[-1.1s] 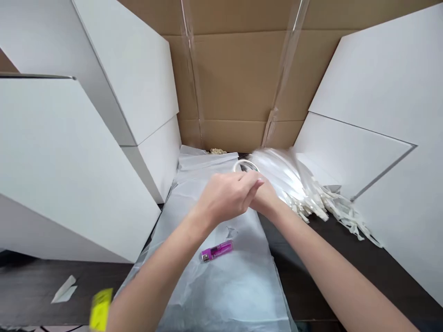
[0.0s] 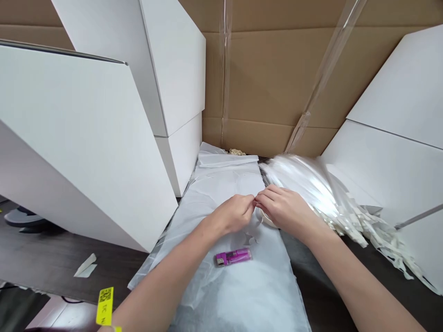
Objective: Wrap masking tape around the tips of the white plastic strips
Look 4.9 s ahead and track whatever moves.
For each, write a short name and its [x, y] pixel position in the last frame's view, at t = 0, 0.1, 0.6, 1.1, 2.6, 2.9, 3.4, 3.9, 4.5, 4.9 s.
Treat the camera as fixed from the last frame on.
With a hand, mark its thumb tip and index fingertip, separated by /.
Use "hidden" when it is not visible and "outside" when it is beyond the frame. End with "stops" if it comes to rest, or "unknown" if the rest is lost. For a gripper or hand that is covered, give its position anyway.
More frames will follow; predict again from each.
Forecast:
purple lighter: [233, 257] [233, 257] [233, 257] [229, 260] [264, 201] [263, 203] stops
bundle of white plastic strips: hidden hidden hidden [244, 187] [251, 193] stops
left hand: [254, 204]/[251, 214] [254, 204]/[251, 214] [254, 200]/[248, 211] [247, 188]/[247, 195] [250, 195]/[245, 201] stops
right hand: [261, 202]/[261, 206] [263, 203]/[261, 207] [259, 200]/[256, 203] [226, 271]/[229, 258] [261, 194]/[264, 206] stops

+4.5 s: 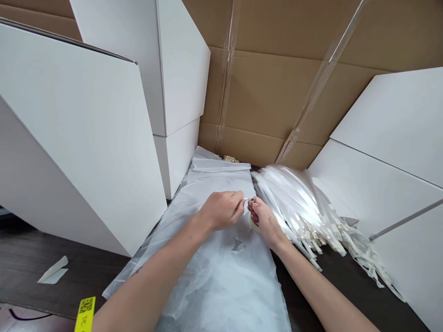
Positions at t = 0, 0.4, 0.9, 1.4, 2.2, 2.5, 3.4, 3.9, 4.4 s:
purple lighter: [254, 210] [253, 211] [277, 200] [364, 173] [253, 207] [252, 208] [254, 208] [235, 250] [241, 258]
bundle of white plastic strips: [243, 200] [242, 199] [241, 196] [240, 196] [244, 197] [244, 199] [243, 198] [233, 188] [236, 191]
left hand: [242, 201]/[235, 208] [242, 201]/[235, 208] [242, 196]/[233, 205] [241, 197]/[232, 206] [243, 200]/[233, 208] [243, 201]/[235, 210] [242, 201]/[233, 210] [235, 189]/[228, 199] [236, 193]/[229, 203]
right hand: [251, 203]/[254, 213] [251, 203]/[254, 213] [286, 189]/[273, 189] [307, 162]/[298, 179] [252, 200]/[256, 213] [251, 201]/[253, 212] [255, 201]/[254, 213] [230, 236]/[233, 233] [236, 199]/[236, 198]

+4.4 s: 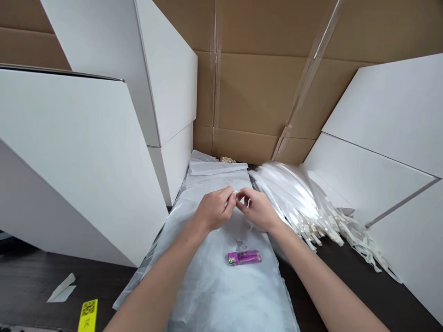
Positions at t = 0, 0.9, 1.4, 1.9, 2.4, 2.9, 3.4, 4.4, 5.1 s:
bundle of white plastic strips: [234, 194] [239, 198] [239, 200] [241, 202] [240, 202] [242, 203] [241, 206] [239, 201] [260, 178]
left hand: [234, 196]/[227, 206] [240, 201]/[232, 210] [240, 201]/[231, 211] [240, 204]/[232, 212] [240, 205]/[233, 214] [240, 207]/[234, 214] [241, 208]/[238, 217] [239, 207]/[238, 199] [256, 181]/[247, 184]
right hand: [234, 201]/[235, 200] [250, 196]/[251, 193] [250, 200]/[253, 191] [246, 203]/[249, 198] [247, 204]/[249, 199] [245, 207]/[245, 202] [246, 204]/[246, 205] [256, 195]/[255, 197] [254, 207]/[250, 208]

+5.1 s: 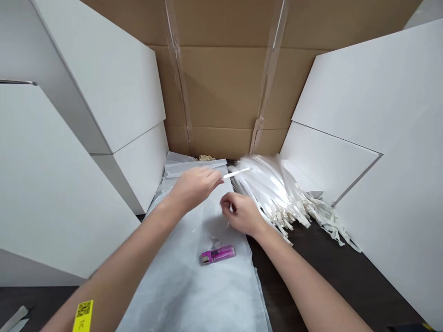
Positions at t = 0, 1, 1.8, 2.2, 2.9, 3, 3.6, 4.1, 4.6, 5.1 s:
left hand: [222, 179]/[216, 183] [188, 222]/[187, 205] [189, 231]/[189, 210] [190, 233]/[187, 210] [189, 228]/[189, 208] [189, 229]/[189, 210] [199, 187]/[201, 182] [201, 202]/[201, 189] [201, 201]/[201, 190] [199, 198]/[201, 190]
right hand: [226, 205]/[223, 206] [218, 210]/[216, 208] [216, 212]/[216, 214] [212, 219]/[209, 221] unknown

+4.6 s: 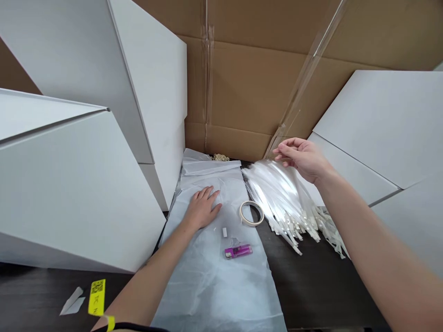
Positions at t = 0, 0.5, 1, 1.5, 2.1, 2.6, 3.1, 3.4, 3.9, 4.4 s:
left hand: [220, 203]/[219, 191] [220, 201]/[219, 192] [223, 206]/[217, 206] [223, 176]/[229, 177] [230, 175]/[230, 175] [225, 172]/[227, 170] [226, 175]/[227, 177] [226, 174]/[227, 174] [231, 172]/[229, 174] [233, 169]/[227, 170]
right hand: [276, 144]/[281, 148] [261, 146]/[263, 148] [213, 171]/[211, 170] [268, 178]/[265, 178] [252, 206]/[246, 208] [251, 207]/[246, 208] stops

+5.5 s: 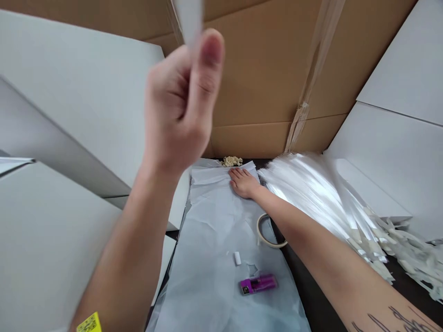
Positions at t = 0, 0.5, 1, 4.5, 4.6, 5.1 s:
bundle of white plastic strips: [189, 28] [260, 226] hidden [343, 219] [247, 189] [224, 245]
left hand: [225, 69]/[204, 121] [254, 225]/[250, 225] unknown
right hand: [231, 181]/[229, 173] [275, 165]/[257, 179] [249, 247]/[253, 244] unknown

